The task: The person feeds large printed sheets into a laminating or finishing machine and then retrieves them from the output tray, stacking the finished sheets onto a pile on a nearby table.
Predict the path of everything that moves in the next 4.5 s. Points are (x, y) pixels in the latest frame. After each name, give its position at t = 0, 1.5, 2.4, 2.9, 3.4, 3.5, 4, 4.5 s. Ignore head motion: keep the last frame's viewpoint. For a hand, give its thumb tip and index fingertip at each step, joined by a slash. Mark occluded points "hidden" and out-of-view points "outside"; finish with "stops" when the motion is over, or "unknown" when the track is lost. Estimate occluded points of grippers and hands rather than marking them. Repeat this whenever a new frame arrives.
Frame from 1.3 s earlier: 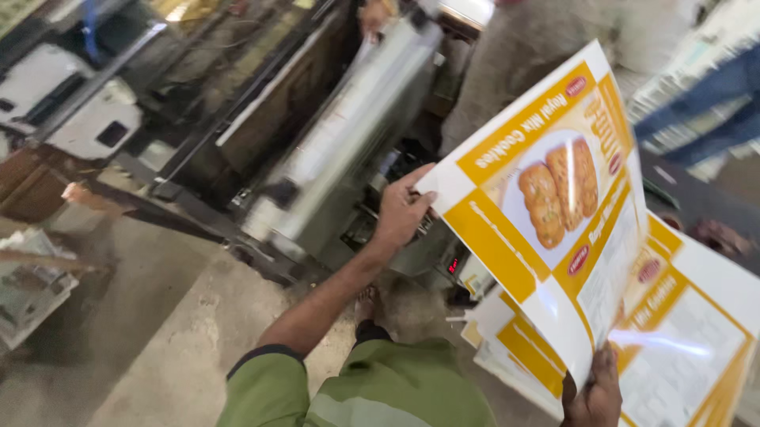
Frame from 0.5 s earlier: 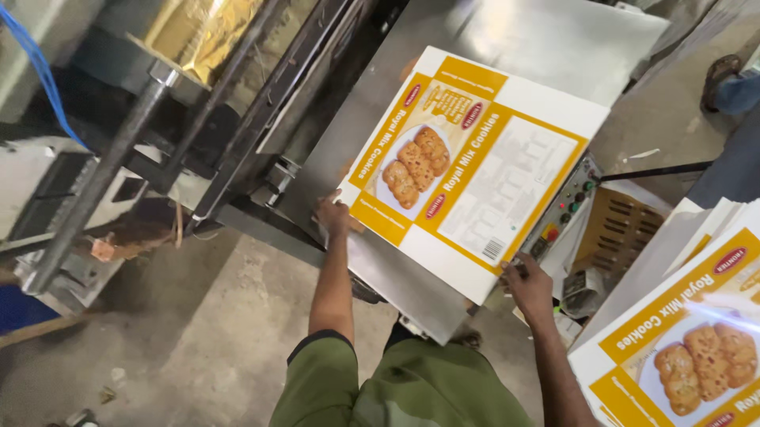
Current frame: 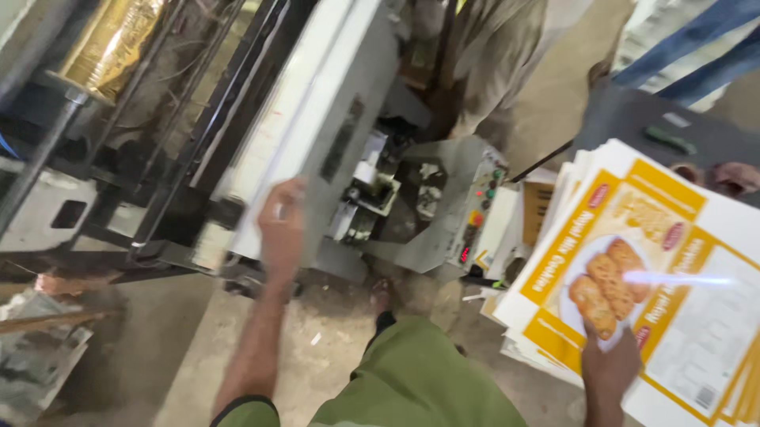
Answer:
printed cookie box sheet: (647, 291) (389, 170) hidden hidden (316, 33) hidden hidden hidden
printed cookie box sheet: hidden (585, 259) (652, 267) (617, 230) (364, 131) (347, 131) outside outside
printed cookie box sheet: hidden hidden hidden (651, 263) (651, 263) (651, 263) (651, 263) (603, 263)
left hand: (292, 206)/(299, 197) (295, 219)/(292, 209) (493, 279)/(486, 263) (485, 208)/(484, 181) (305, 198)/(304, 185) (295, 200)/(293, 189) (247, 187)/(238, 182) (468, 253)/(465, 237)
right hand: (585, 319)/(616, 323) (437, 238)/(450, 227) (610, 366)/(653, 375) (647, 345)/(641, 333) (449, 203)/(466, 190) (432, 207)/(450, 195) (410, 202)/(419, 188) (586, 339)/(622, 349)

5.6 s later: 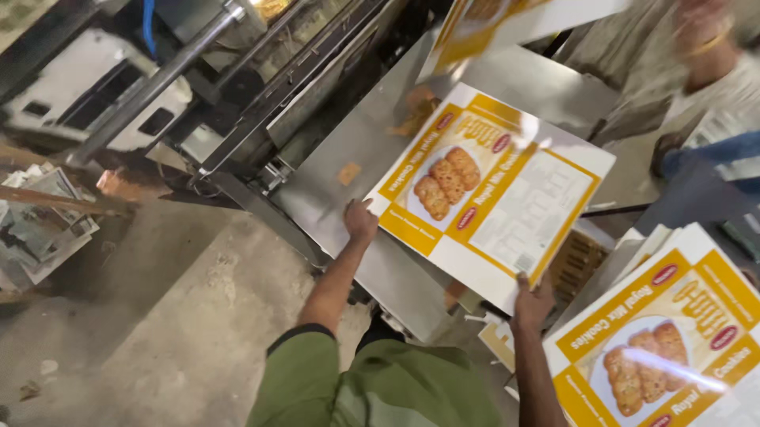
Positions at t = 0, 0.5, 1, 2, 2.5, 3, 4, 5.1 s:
printed cookie box sheet: (489, 196) (457, 178) (458, 154) (463, 85) hidden hidden hidden hidden
printed cookie box sheet: (665, 356) (665, 356) (753, 402) (582, 221) (476, 162) (461, 160) (415, 153) (415, 153)
printed cookie box sheet: hidden hidden hidden (670, 359) (670, 359) (676, 354) (624, 213) hidden
left hand: (370, 208)/(372, 195) (337, 191)/(336, 182) (524, 275)/(528, 262) (422, 210)/(427, 193) (355, 185)/(356, 174) (360, 160)/(369, 149) (508, 234)/(510, 202) (357, 157)/(360, 148)
right hand: (523, 272)/(544, 261) (490, 260)/(495, 252) outside (600, 330)/(615, 321) (505, 255)/(513, 247) (625, 352)/(652, 351) (668, 408)/(687, 387) (595, 333)/(611, 323)

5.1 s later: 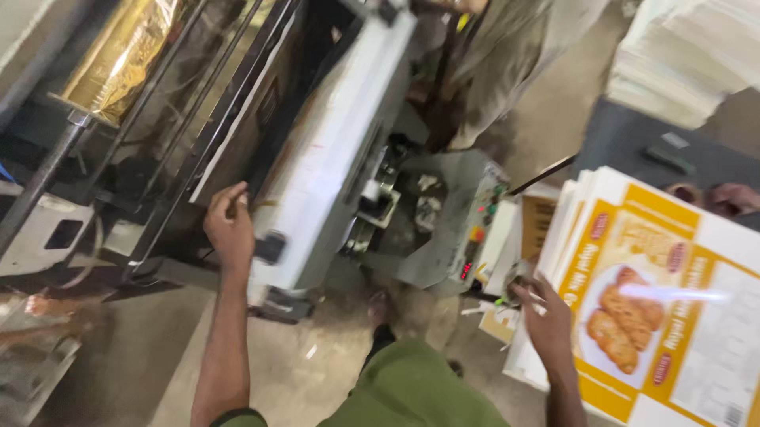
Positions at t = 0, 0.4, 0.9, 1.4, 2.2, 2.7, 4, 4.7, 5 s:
printed cookie box sheet: (665, 308) (648, 306) (600, 281) (405, 162) hidden hidden hidden hidden hidden
printed cookie box sheet: hidden hidden (649, 283) (649, 283) (649, 283) (634, 269) (389, 155) (354, 138) (337, 129)
printed cookie box sheet: hidden hidden hidden hidden hidden hidden (576, 237) (647, 251) (656, 240)
left hand: (248, 202)/(250, 193) (502, 309)/(486, 279) (477, 232)/(478, 205) (316, 212)/(315, 198) (267, 148)/(272, 135) (533, 309)/(524, 280) (283, 203)/(282, 198) (501, 257)/(489, 235) (518, 247)/(516, 227)
right hand: (521, 294)/(536, 279) (577, 359)/(611, 364) (615, 337)/(617, 329) (465, 223)/(477, 211) (561, 313)/(544, 301) (606, 376)/(643, 387) (424, 210)/(433, 203) (603, 347)/(637, 360) (641, 351)/(673, 360)

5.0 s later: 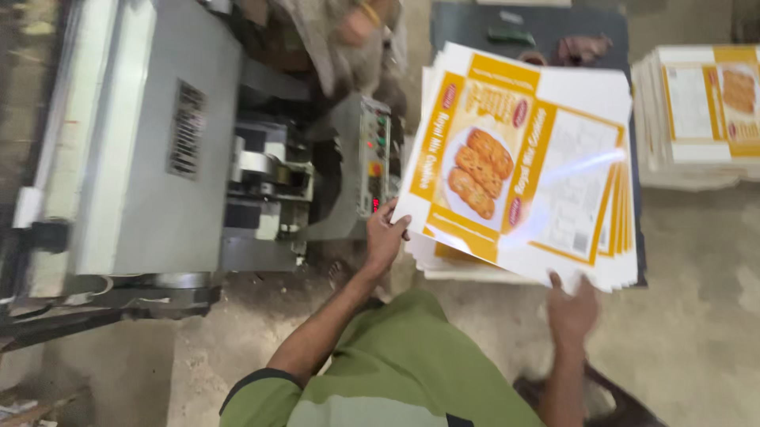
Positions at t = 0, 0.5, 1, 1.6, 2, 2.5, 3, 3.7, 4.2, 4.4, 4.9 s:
printed cookie box sheet: (200, 148) (158, 144) hidden hidden hidden hidden hidden hidden hidden hidden hidden
printed cookie box sheet: (517, 166) (303, 117) (267, 153) (230, 157) (195, 161) (142, 167) hidden hidden hidden hidden hidden
printed cookie box sheet: hidden (509, 189) (509, 189) (505, 179) (533, 192) (425, 142) (294, 148) hidden hidden hidden (174, 68)
printed cookie box sheet: hidden hidden hidden hidden hidden (580, 175) (580, 175) (499, 167) (509, 181) (495, 164) (343, 110)
left hand: (408, 212)/(402, 194) (238, 197)/(234, 181) (214, 234)/(210, 223) (168, 193)/(169, 183) (424, 248)/(413, 226) (294, 183)/(280, 159) (215, 221)/(209, 212) (144, 188)/(146, 179) (408, 245)/(398, 227) (392, 200)/(387, 182) (234, 192)/(230, 178)
right hand: (553, 275)/(586, 273) (423, 195)/(428, 181) (345, 206)/(353, 198) (474, 222)/(501, 217) (524, 286)/(552, 285) (483, 263)/(498, 234) (347, 196)/(360, 182) (439, 205)/(461, 192) (513, 268)/(540, 264) (552, 259)/(581, 256) (398, 163)/(408, 150)

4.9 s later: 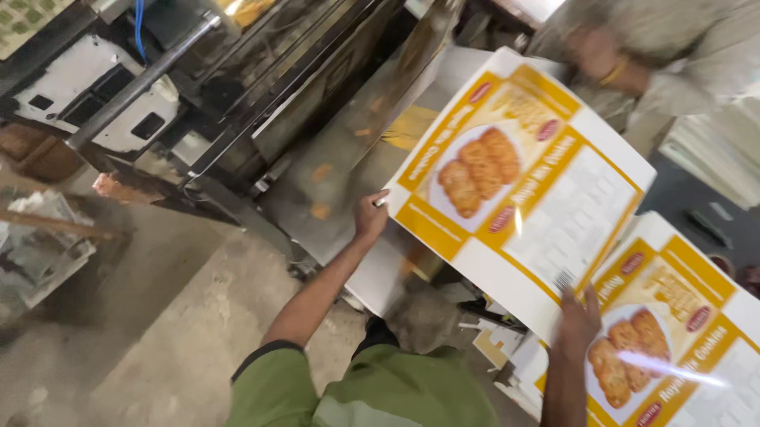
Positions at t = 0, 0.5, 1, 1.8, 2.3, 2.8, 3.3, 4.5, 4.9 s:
printed cookie box sheet: (522, 190) (440, 178) hidden hidden (449, 26) hidden hidden hidden hidden
printed cookie box sheet: (665, 344) (665, 344) (672, 342) (661, 328) (462, 175) (426, 157) hidden hidden hidden
printed cookie box sheet: hidden hidden hidden (648, 367) (648, 367) (648, 367) (668, 347) (461, 159) (430, 145)
left hand: (386, 205)/(390, 189) (329, 187)/(329, 177) (385, 166)/(392, 159) (560, 264)/(568, 234) (352, 195)/(354, 182) (316, 172)/(306, 165) (506, 252)/(512, 242) (354, 176)/(354, 166) (327, 167)/(327, 164)
right hand: (567, 290)/(580, 280) (474, 247)/(481, 242) (605, 360)/(636, 368) outside (493, 244)/(505, 237) (465, 231)/(473, 222) outside (486, 231)/(507, 224) (452, 215)/(462, 207)

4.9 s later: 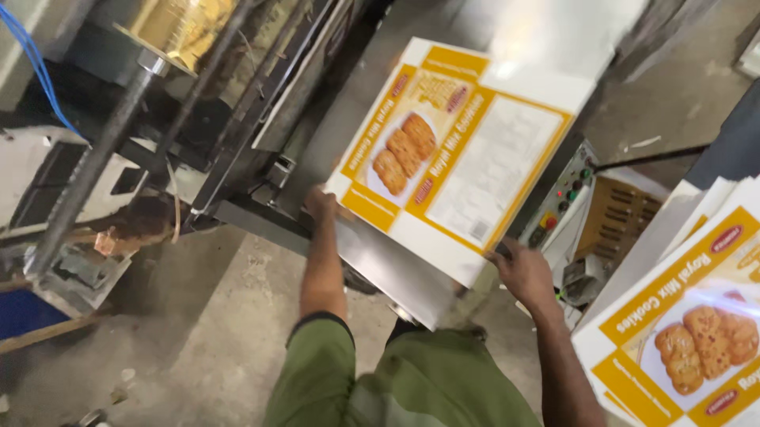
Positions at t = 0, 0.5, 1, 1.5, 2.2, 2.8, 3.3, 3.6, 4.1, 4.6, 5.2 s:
printed cookie box sheet: (451, 157) (431, 147) (407, 136) (378, 122) hidden hidden hidden hidden hidden hidden hidden
printed cookie box sheet: (695, 332) (695, 332) (712, 315) (599, 185) (455, 160) (434, 158) (408, 157) (385, 155) hidden hidden hidden
printed cookie box sheet: hidden hidden hidden (734, 356) (734, 356) outside (745, 323) (669, 200) (462, 133) (407, 97) hidden
left hand: (336, 191)/(336, 186) (464, 226)/(467, 220) (611, 338)/(612, 313) (439, 204)/(440, 184) (339, 183)/(335, 190) (571, 279)/(569, 255) (635, 285)/(638, 260) (495, 208)/(494, 176) (350, 178)/(346, 166) (328, 142)/(331, 132) (566, 296)/(562, 276)
right hand: (489, 258)/(500, 243) (746, 420)/(758, 412) outside (657, 331)/(671, 317) (503, 248)/(516, 237) (675, 411)/(705, 424) (712, 426)/outside (681, 346)/(685, 330) (505, 227)/(518, 215) (558, 270)/(572, 252) (654, 388)/(680, 397)

